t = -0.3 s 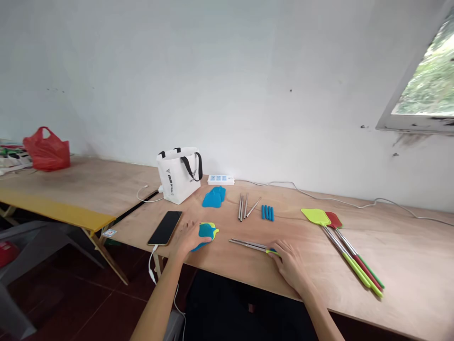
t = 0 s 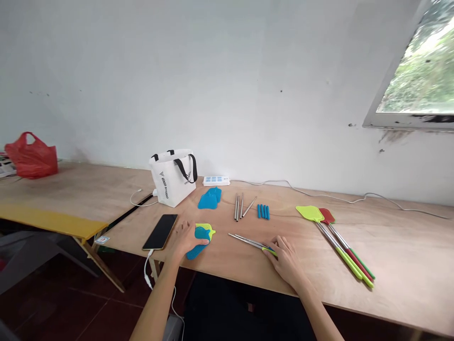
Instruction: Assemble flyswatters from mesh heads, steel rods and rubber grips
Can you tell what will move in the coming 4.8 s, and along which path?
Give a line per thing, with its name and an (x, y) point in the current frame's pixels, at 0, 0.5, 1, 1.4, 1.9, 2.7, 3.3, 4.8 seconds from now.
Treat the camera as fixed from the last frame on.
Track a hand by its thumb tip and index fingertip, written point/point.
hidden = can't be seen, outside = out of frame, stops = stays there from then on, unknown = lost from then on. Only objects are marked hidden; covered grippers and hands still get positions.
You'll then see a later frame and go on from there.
blue mesh swatter head: (199, 241) (214, 227) (224, 232) (226, 233) (223, 233) (229, 237) (243, 243) (229, 224)
steel rod with blue grip: (258, 243) (262, 245) (266, 238) (266, 240) (266, 239) (273, 249) (287, 257) (266, 240)
left hand: (206, 240)/(197, 227) (213, 224)/(214, 216) (225, 219)/(221, 211) (226, 221)/(222, 214) (225, 221)/(221, 215) (233, 226)/(229, 220) (243, 232)/(240, 228) (212, 239)/(208, 226)

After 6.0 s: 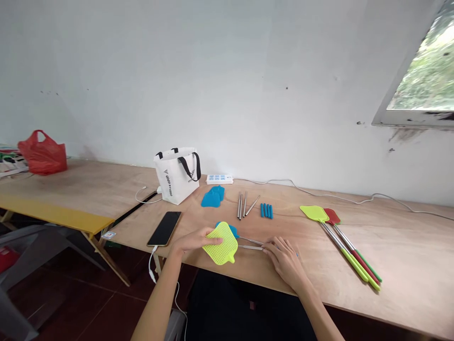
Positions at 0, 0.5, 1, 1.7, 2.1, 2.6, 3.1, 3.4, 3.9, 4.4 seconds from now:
lime green mesh swatter head: (221, 243) (212, 215) (220, 219) (221, 220) (230, 224) (237, 233) (240, 239) (240, 239) (225, 236) (227, 232)
steel rod with lime green grip: (263, 249) (268, 239) (269, 237) (269, 238) (274, 243) (286, 255) (288, 254) (288, 254) (271, 249) (272, 243)
left hand: (225, 241)/(225, 243) (214, 213)/(216, 219) (222, 217)/(225, 218) (224, 218)/(225, 218) (233, 222)/(233, 224) (242, 235)/(241, 236) (247, 230)/(245, 234) (248, 231)/(246, 234) (232, 227)/(227, 223) (229, 227)/(227, 218)
right hand: (267, 249)/(261, 249) (273, 243)/(269, 244) (275, 243)/(270, 240) (274, 244)/(270, 241) (272, 245)/(268, 241) (268, 249)/(263, 246) (268, 250)/(264, 253) (268, 250)/(265, 254) (265, 249)/(263, 249) (277, 249)/(262, 237)

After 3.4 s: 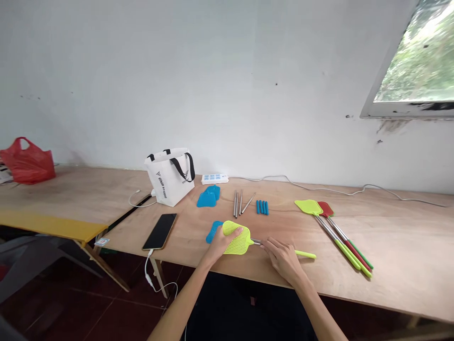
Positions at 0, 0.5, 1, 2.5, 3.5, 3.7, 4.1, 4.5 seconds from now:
lime green mesh swatter head: (236, 238) (221, 236) (223, 232) stops
steel rod with lime green grip: (283, 249) (267, 245) (267, 240) (264, 236) stops
left hand: (243, 229)/(241, 232) (227, 226)/(223, 223) (225, 226)/(222, 217) (220, 226)/(221, 221) stops
right hand: (264, 246)/(261, 251) (261, 245)/(259, 246) (273, 245)/(258, 234) (288, 242)/(281, 228) (285, 240)/(282, 235) (285, 240)/(283, 235) (278, 238)/(283, 237) (278, 239)/(283, 239)

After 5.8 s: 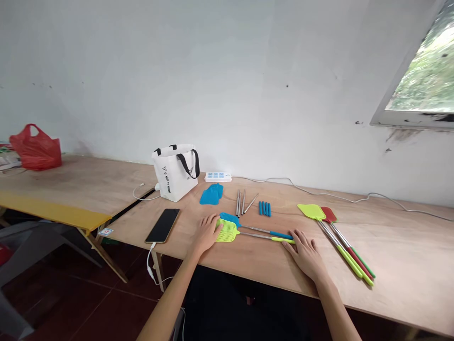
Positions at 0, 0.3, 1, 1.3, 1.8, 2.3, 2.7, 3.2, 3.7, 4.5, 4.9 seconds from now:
lime green mesh swatter head: (226, 231) (226, 231) (226, 231) (226, 231) (226, 231) (226, 231) (224, 226) (224, 208) (223, 207) (175, 195) (182, 195)
steel rod with lime green grip: (267, 238) (267, 238) (267, 238) (267, 238) (267, 238) (267, 238) (268, 241) (267, 235) (263, 244) (252, 227) (259, 228)
left hand: (221, 224)/(222, 218) (221, 225)/(222, 218) (221, 224)/(222, 218) (221, 224)/(222, 218) (221, 224)/(222, 218) (221, 225)/(221, 218) (224, 219)/(221, 211) (236, 217)/(238, 214) (247, 222)/(253, 231) (205, 202)/(209, 209) (210, 202)/(216, 208)
right hand: (287, 243)/(289, 233) (287, 242)/(289, 233) (287, 242)/(289, 233) (286, 242)/(288, 233) (288, 242)/(289, 235) (275, 242)/(274, 240) (271, 241)/(270, 244) (270, 239)/(265, 235) (261, 243)/(256, 246) (285, 242)/(286, 252) (294, 243)/(294, 247)

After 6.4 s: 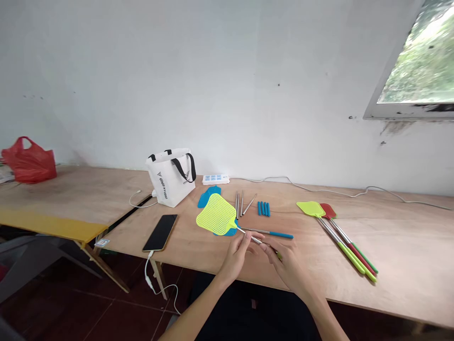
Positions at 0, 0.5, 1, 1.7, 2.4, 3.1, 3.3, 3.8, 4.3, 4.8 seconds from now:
lime green mesh swatter head: (216, 215) (186, 206) (145, 204) (132, 207) (200, 223) (224, 217) (219, 215) (185, 207) (179, 212) (217, 221)
steel rod with lime green grip: (267, 247) (252, 238) (250, 228) (253, 231) (261, 246) (265, 245) (262, 248) (251, 236) (257, 238) (262, 251)
left hand: (251, 232)/(264, 237) (220, 217)/(227, 228) (172, 203)/(180, 214) (162, 207)/(175, 212) (233, 231)/(246, 240) (256, 236)/(264, 237) (244, 230)/(257, 240) (210, 211)/(218, 221) (212, 217)/(225, 225) (245, 235)/(259, 239)
right hand: (263, 245)/(256, 241) (266, 247)/(268, 256) (308, 241)/(304, 242) (318, 243)/(314, 242) (264, 248)/(261, 255) (263, 243)/(259, 249) (257, 246)/(252, 247) (276, 244)/(277, 256) (283, 246)/(285, 258) (255, 246)/(251, 252)

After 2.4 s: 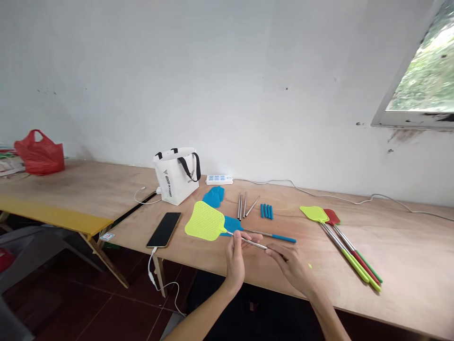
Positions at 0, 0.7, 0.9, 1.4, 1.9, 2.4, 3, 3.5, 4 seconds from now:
lime green mesh swatter head: (205, 222) (228, 217) (224, 216) (191, 205) (185, 210) (222, 221) (232, 233) (225, 239) (225, 239)
steel rod with lime green grip: (265, 248) (269, 248) (266, 250) (256, 237) (261, 240) (266, 253) (272, 248) (265, 246) (267, 246)
left hand: (238, 231)/(249, 242) (260, 238)/(268, 239) (249, 231)/(260, 242) (216, 211)/(222, 221) (217, 217)/(230, 225) (249, 236)/(262, 241) (269, 254)/(269, 277) (262, 254)/(257, 270) (257, 250)/(254, 261)
right hand: (268, 250)/(264, 257) (267, 245)/(262, 251) (261, 248)/(255, 249) (279, 247)/(280, 259) (287, 249)/(288, 262) (259, 248)/(254, 253) (271, 246)/(270, 249) (271, 249)/(260, 247) (266, 251)/(259, 253)

